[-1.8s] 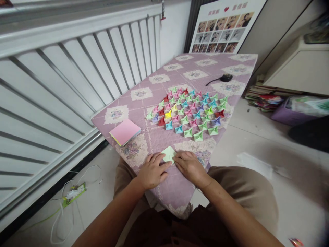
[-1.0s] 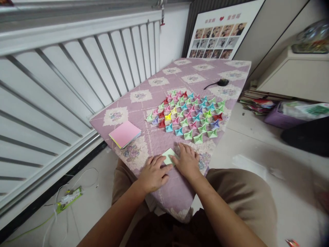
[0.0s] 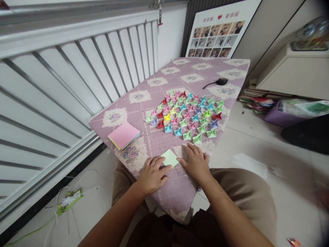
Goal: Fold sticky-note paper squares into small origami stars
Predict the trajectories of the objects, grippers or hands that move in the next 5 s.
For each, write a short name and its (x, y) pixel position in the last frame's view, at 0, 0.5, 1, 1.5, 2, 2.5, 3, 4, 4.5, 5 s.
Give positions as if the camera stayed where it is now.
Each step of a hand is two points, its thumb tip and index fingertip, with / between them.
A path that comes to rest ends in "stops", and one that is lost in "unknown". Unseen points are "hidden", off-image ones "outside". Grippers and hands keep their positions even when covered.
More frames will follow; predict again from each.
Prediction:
left hand: (167, 177)/(171, 167) (166, 177)/(172, 167) (167, 177)/(172, 167) (166, 177)/(172, 169) (165, 177)/(170, 168) (162, 166)/(164, 157) (165, 160)/(162, 152) (166, 160)/(164, 154) (165, 160)/(165, 160) (165, 160)/(166, 160)
right hand: (181, 156)/(184, 146) (175, 167)/(171, 163) (174, 168)/(169, 160) (173, 167)/(169, 160) (173, 162)/(171, 161) (173, 161)/(175, 151) (173, 161)/(174, 152) (173, 161)/(175, 149) (175, 161)/(175, 149) (175, 160)/(173, 161)

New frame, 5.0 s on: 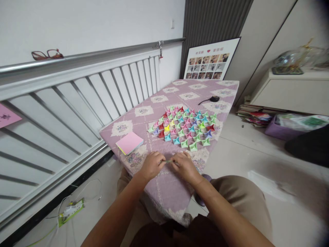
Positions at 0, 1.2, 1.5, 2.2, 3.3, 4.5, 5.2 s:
light green folded paper square: (168, 161) (167, 174) stops
left hand: (164, 162)/(165, 162) (162, 178)/(161, 182) (162, 177)/(161, 182) (161, 176)/(159, 180) (161, 176)/(158, 179) (159, 178)/(156, 180) (163, 183)/(165, 181)
right hand: (172, 162)/(171, 163) (172, 175)/(173, 178) (172, 174)/(174, 176) (171, 173)/(176, 176) (170, 172)/(173, 175) (167, 174)/(169, 173) (167, 174)/(169, 173)

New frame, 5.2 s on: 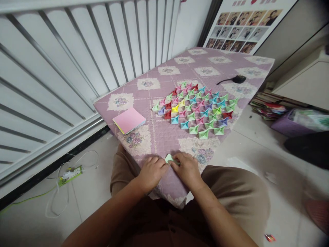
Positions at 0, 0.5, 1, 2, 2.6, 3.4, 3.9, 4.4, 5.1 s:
left hand: (165, 169)/(168, 167) (166, 169)/(169, 165) (166, 171)/(170, 165) (166, 171)/(170, 166) (166, 171)/(169, 166) (158, 173)/(162, 166) (165, 167)/(166, 163) (166, 165)/(166, 163) (165, 164)/(166, 164)
right hand: (171, 160)/(174, 160) (171, 158)/(175, 159) (169, 154)/(175, 155) (175, 162)/(178, 163) (175, 162)/(173, 162) (170, 160)/(174, 160) (171, 159)/(173, 160) (174, 163)/(175, 164) (175, 164)/(175, 164)

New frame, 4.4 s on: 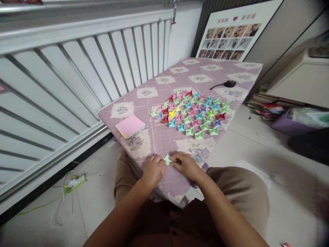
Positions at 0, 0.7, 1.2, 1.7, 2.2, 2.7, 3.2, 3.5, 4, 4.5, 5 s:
light green folded paper square: (168, 160) (167, 160) (167, 160) (168, 160) (168, 159) (168, 159) (167, 158) (166, 158) (165, 155) (167, 162) (168, 167)
left hand: (165, 165)/(165, 164) (164, 164)/(165, 165) (164, 165)/(165, 165) (165, 164)/(165, 164) (165, 163)/(164, 163) (165, 162)/(164, 164) (165, 163)/(164, 163) (164, 162)/(164, 164) (158, 160)/(158, 152) (161, 161)/(162, 161) (159, 167)/(159, 162)
right hand: (173, 163)/(174, 163) (173, 163)/(173, 164) (172, 164)/(171, 163) (172, 165)/(171, 162) (173, 163)/(170, 160) (173, 163)/(170, 161) (171, 161)/(172, 163) (170, 163)/(169, 162) (170, 157)/(170, 160) (168, 161)/(169, 164) (169, 167)/(169, 171)

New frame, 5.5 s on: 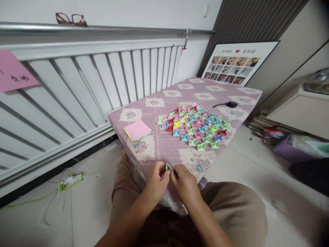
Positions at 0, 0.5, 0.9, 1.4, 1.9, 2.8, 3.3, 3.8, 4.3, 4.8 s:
light green folded paper square: (169, 168) (170, 169) (169, 170) (168, 172) (169, 176) (169, 176) (168, 174) (168, 169) (168, 171) (171, 174)
left hand: (167, 172)/(167, 168) (164, 172)/(167, 168) (165, 172)/(168, 164) (165, 173)/(168, 164) (164, 176)/(172, 167) (167, 182)/(170, 175) (166, 172)/(167, 172) (166, 172)/(169, 172) (167, 172)/(168, 175) (171, 180)/(171, 178)
right hand: (172, 171)/(172, 174) (174, 171)/(171, 169) (174, 171)/(170, 169) (174, 174)/(170, 170) (174, 175)/(170, 173) (175, 175)/(172, 175) (174, 178)/(168, 172) (175, 172)/(173, 173) (174, 172)/(173, 169) (175, 169)/(176, 174)

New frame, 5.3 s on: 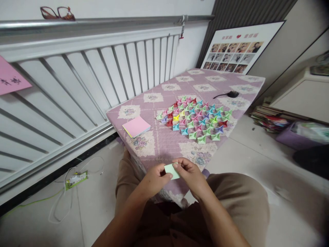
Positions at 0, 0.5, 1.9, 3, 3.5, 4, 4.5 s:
light green folded paper square: (172, 171) (173, 169) (174, 173) (174, 166) (177, 154) (177, 152) (177, 151)
left hand: (171, 175)/(171, 174) (170, 173)/(172, 173) (168, 173)/(166, 178) (169, 167)/(167, 171) (176, 160)/(175, 162) (176, 157)/(177, 159) (177, 156)/(179, 156)
right hand: (174, 163)/(172, 163) (175, 161)/(176, 165) (171, 167)/(172, 169) (174, 157)/(173, 156) (182, 152)/(184, 161) (181, 151)/(183, 158) (182, 150)/(184, 157)

